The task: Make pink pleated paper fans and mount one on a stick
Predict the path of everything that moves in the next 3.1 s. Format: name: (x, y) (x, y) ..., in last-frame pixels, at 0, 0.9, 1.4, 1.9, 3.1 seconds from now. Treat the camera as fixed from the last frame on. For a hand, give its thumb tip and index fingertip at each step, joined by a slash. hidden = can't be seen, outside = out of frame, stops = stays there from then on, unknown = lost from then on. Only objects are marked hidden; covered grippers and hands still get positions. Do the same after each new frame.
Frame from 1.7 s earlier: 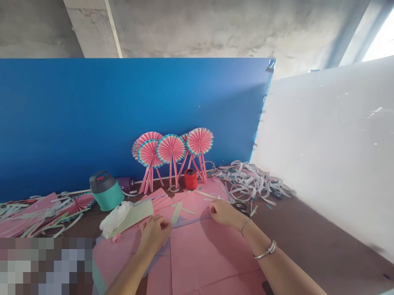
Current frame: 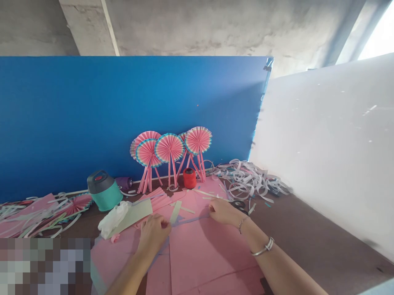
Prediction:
left hand: (164, 225)/(166, 231) (165, 225)/(167, 229) (164, 225)/(167, 229) (162, 224)/(164, 226) (179, 231)/(186, 228)
right hand: (214, 213)/(212, 215) (214, 214)/(211, 214) (213, 214)/(211, 213) (214, 214)/(211, 211) (201, 221)/(193, 221)

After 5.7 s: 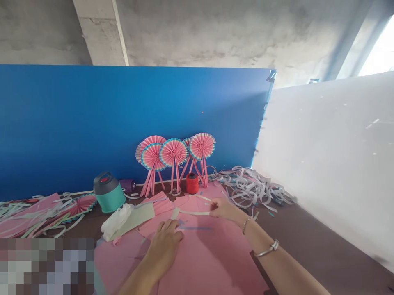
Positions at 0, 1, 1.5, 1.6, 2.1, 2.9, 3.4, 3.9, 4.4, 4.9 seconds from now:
pink paper sheet: (200, 261) (198, 264) (191, 264) (190, 264) (185, 269) (186, 271) (183, 273) stops
thin lavender-blue paper strip: (196, 228) (194, 229) (186, 228) (185, 228) (177, 234) (177, 235) (172, 239) (168, 239) stops
thin pale green paper strip: (196, 213) (201, 214) (210, 219) (209, 221) (207, 226) hidden hidden hidden hidden hidden
left hand: (175, 238)/(183, 242) (174, 239)/(180, 246) (196, 255)/(204, 239) (198, 260)/(204, 242) (190, 256)/(197, 251) (191, 253)/(198, 257) (189, 248)/(193, 256) (187, 238)/(190, 242) stops
right hand: (213, 215)/(209, 213) (207, 214)/(204, 217) (218, 219)/(214, 221) (217, 220)/(213, 221) (212, 221)/(207, 222) (206, 229)/(205, 233) (205, 236)/(201, 234) (194, 236)/(200, 241) (191, 236)/(201, 242) (194, 237)/(205, 240)

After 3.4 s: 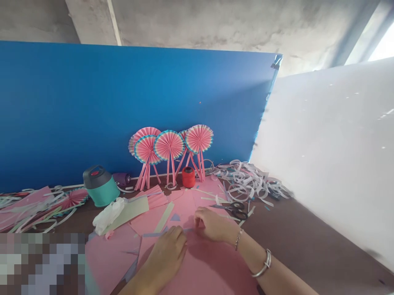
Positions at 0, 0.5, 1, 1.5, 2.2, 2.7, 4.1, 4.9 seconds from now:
left hand: (182, 242)/(187, 249) (181, 232)/(184, 237) (179, 232)/(183, 236) (179, 233)/(183, 237) (178, 243)/(190, 247) unknown
right hand: (199, 230)/(196, 228) (188, 230)/(194, 236) (185, 231)/(195, 236) (188, 232)/(199, 235) (203, 230)/(202, 226) (208, 211)/(208, 213) (207, 224)/(205, 225) (206, 224)/(203, 226)

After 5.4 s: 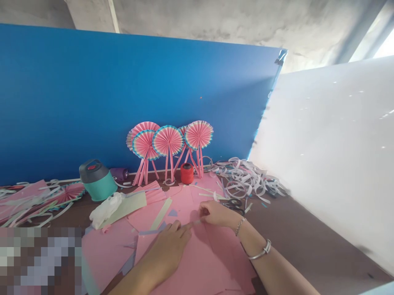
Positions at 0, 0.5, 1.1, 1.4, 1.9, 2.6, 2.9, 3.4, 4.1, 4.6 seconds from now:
pink paper sheet: (175, 262) (175, 263) (173, 261) (164, 252) (159, 257) (157, 258) (157, 256) (159, 243) (156, 247) (162, 245)
thin lavender-blue paper strip: (163, 230) (162, 230) (162, 231) (162, 216) (147, 224) (144, 225) (145, 224) (147, 224) (145, 223) (155, 216)
thin pale green paper strip: (195, 222) (196, 222) hidden hidden hidden (184, 216) (184, 216) (185, 219) (183, 215) (184, 212)
left hand: (175, 244)/(193, 237) (174, 245)/(194, 235) (178, 243)/(190, 235) (178, 233)/(187, 226) (177, 220)/(180, 222) (175, 219)/(177, 225) (177, 220)/(178, 224) (176, 222)/(175, 228) (175, 221)/(172, 225) (172, 219)/(175, 219)
right hand: (205, 221)/(201, 219) (208, 221)/(202, 220) (197, 221)/(201, 221) (194, 218)/(198, 219) (188, 218)/(190, 221) (193, 215)/(191, 218) (194, 215)/(191, 219) (195, 215)/(194, 218) (192, 209)/(189, 210) (198, 214)/(193, 215)

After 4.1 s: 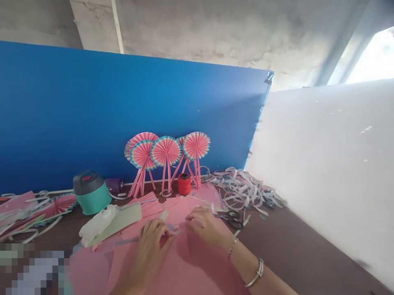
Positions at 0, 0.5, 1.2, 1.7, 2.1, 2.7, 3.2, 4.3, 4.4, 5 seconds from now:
pink paper sheet: (151, 266) (158, 263) (163, 265) (165, 268) (164, 264) (163, 266) (163, 266) (163, 269) stops
thin lavender-blue paper strip: (139, 238) (151, 231) (155, 236) (157, 235) (156, 235) (155, 235) (157, 233) stops
thin pale green paper strip: (180, 229) (181, 226) (187, 227) (187, 227) (189, 227) (188, 229) (188, 229) hidden hidden hidden
curled white tape backing strip: hidden hidden hidden hidden hidden hidden (187, 208) (177, 209) stops
left hand: (172, 235)/(168, 240) (168, 233)/(171, 234) (177, 250)/(183, 257) (178, 251)/(183, 255) (177, 250)/(182, 257) (178, 250)/(182, 258) (170, 243)/(176, 228) (171, 238)/(174, 216) (171, 238)/(175, 216) (166, 231)/(167, 232)
right hand: (189, 223)/(186, 223) (196, 227)/(190, 229) (203, 203)/(199, 211) (195, 221)/(191, 227) (195, 220)/(192, 225) (227, 198)/(224, 198) (193, 213)/(186, 215) (185, 231)/(181, 237) unknown

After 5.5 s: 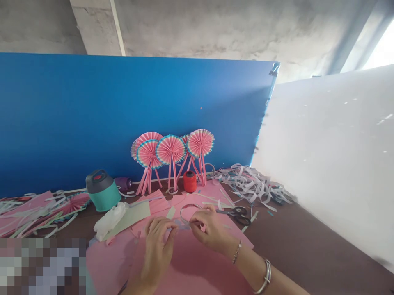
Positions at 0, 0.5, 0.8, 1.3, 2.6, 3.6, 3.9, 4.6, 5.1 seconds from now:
curled white tape backing strip: (185, 207) (184, 210) (215, 187) (223, 205) stops
left hand: (175, 227)/(177, 231) (174, 225)/(177, 227) (166, 214)/(166, 217) (180, 227)/(183, 229) (184, 238)/(190, 241) (184, 238)/(189, 241) (184, 238)/(190, 243) (184, 238)/(190, 241) (184, 240)/(193, 232)
right hand: (195, 225)/(192, 232) (192, 220)/(193, 229) (218, 195)/(214, 197) (191, 223)/(190, 227) (200, 223)/(197, 228) (199, 221)/(197, 228) (195, 220)/(198, 228) (200, 224)/(197, 228) (200, 223)/(197, 227)

